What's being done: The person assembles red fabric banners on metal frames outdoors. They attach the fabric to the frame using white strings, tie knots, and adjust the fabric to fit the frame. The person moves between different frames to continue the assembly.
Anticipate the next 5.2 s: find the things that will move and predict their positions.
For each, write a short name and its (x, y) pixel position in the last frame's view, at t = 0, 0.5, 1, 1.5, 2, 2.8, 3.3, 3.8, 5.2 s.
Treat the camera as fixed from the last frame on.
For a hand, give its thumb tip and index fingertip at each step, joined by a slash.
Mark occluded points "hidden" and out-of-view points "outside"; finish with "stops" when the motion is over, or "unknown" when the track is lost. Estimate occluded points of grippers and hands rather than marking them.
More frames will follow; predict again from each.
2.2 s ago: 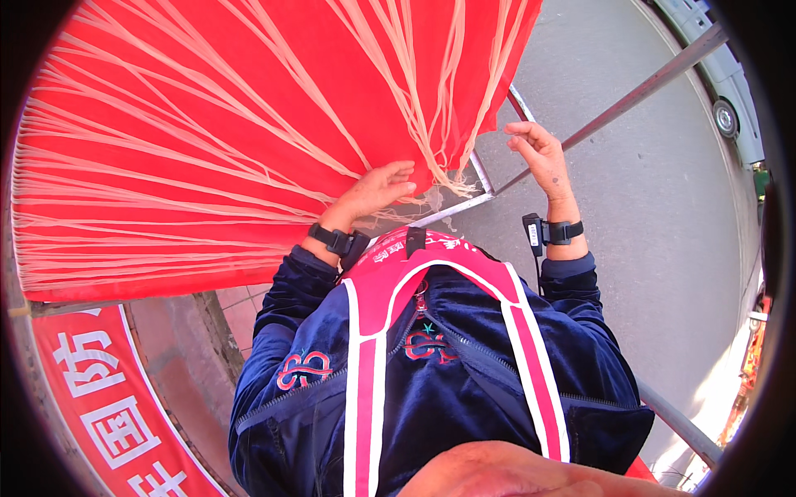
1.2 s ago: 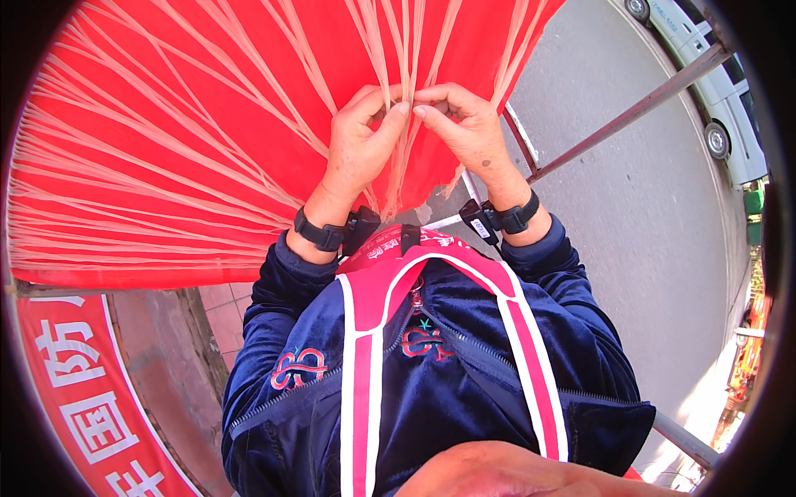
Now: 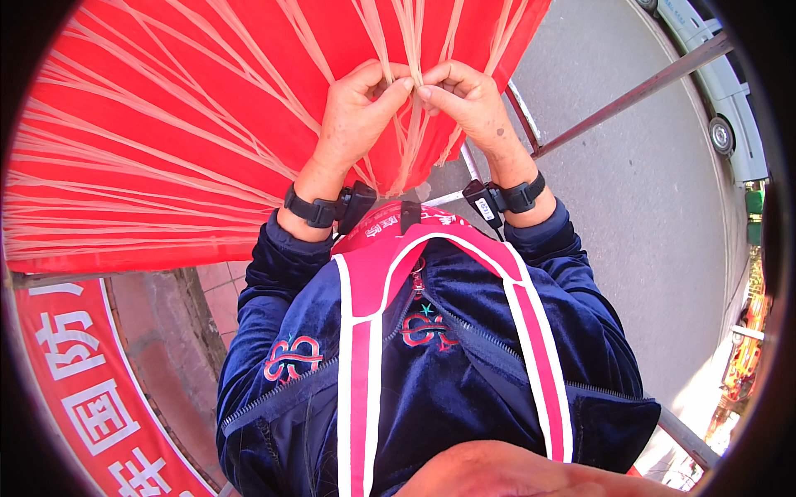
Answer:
bunch of off-white strings: (414, 89) (421, 95) (420, 110) (424, 110) (424, 108) (421, 112) (423, 116) (425, 115) (419, 99)
left hand: (407, 85)/(413, 76) (412, 83)/(412, 75) (404, 83)/(404, 83) (418, 88)/(420, 80) (424, 90)/(424, 84) (419, 96)/(422, 92) (418, 100)/(422, 95) (425, 103)/(423, 100) (425, 97)/(423, 93)
right hand: (423, 91)/(420, 86) (434, 85)/(430, 79) (468, 74)/(459, 66) (429, 99)/(427, 92) (433, 95)/(430, 91) (435, 102)/(430, 99) (436, 99)/(430, 99) (436, 96)/(429, 95) (437, 91)/(433, 86)

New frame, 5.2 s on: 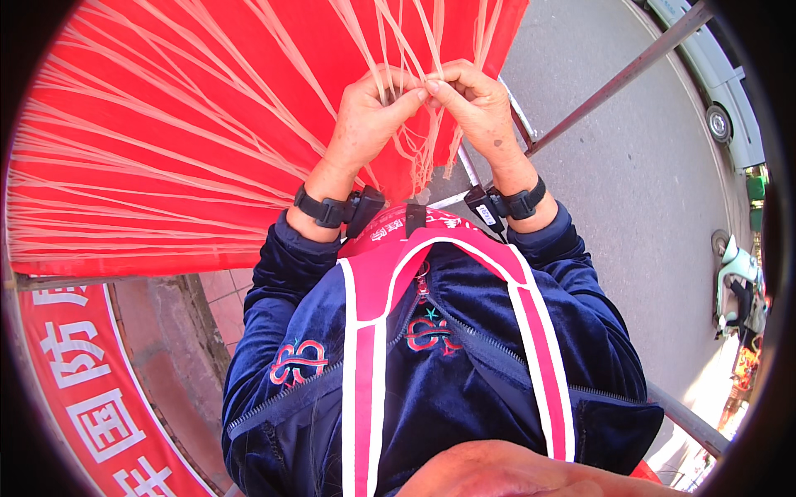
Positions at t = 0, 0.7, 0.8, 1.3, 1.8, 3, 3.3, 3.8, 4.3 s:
bunch of off-white strings: (418, 97) (401, 144) (404, 146) (407, 137) (402, 140) (401, 162) (399, 156) (387, 146) (392, 151)
left hand: (420, 93)/(419, 89) (343, 116)/(349, 119) (367, 124)/(374, 123) (409, 141)/(417, 141) (343, 125)/(353, 127) (393, 156)/(399, 159) (343, 141)/(353, 144) (323, 124)/(340, 130) (322, 141)/(336, 146)
right hand: (432, 86)/(428, 81) (518, 59)/(511, 66) (490, 75)/(477, 76) (418, 133)/(410, 130) (506, 78)/(499, 76) (452, 103)/(441, 100) (526, 69)/(513, 64) (574, 52)/(559, 45) (583, 58)/(572, 49)

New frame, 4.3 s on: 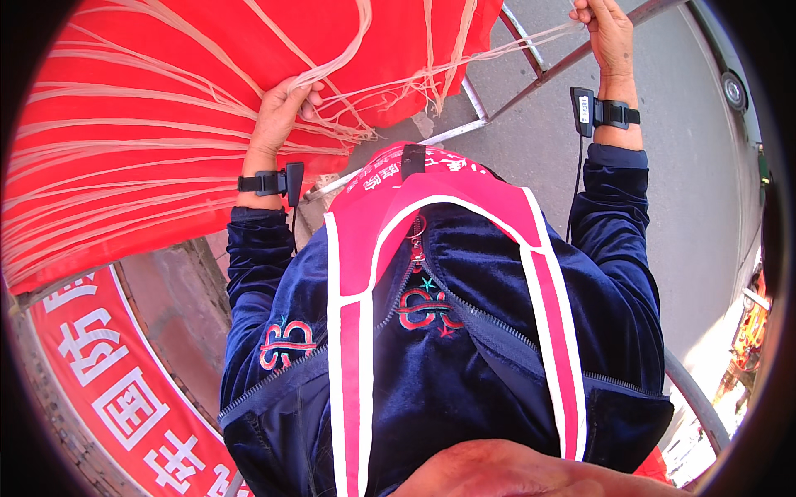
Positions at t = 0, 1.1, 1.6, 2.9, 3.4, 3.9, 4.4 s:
bunch of off-white strings: (379, 87) (353, 92) (339, 86) (315, 74) (306, 57) (310, 35) (307, 35)
left hand: (303, 84)/(319, 87) (371, 119)/(378, 117) (318, 69)/(332, 80) (268, 82)/(286, 87) (297, 82)/(318, 87) (277, 72)/(301, 74) (283, 74)/(305, 77)
right hand: outside (415, 98)/(408, 95) (453, 42)/(441, 45) outside/(427, 4) (428, 32)/(415, 27) outside outside

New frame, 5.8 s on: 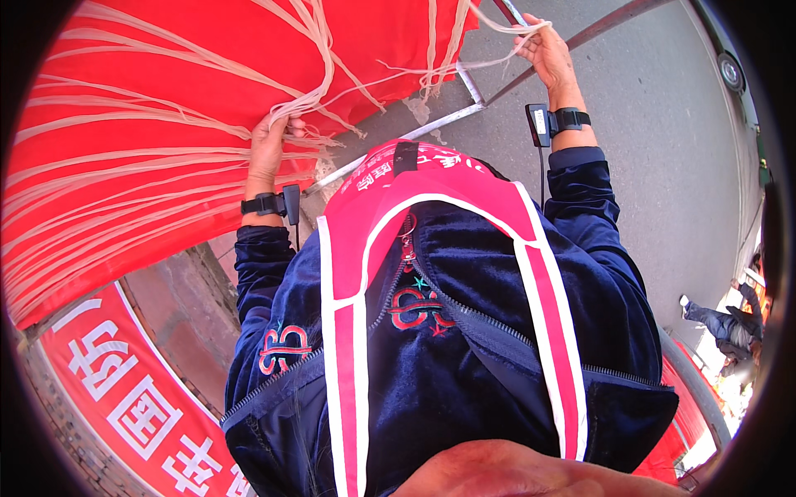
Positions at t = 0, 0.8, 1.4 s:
right hand: (547, 23)/(529, 16) (539, 46)/(529, 39) (553, 46)/(535, 41)

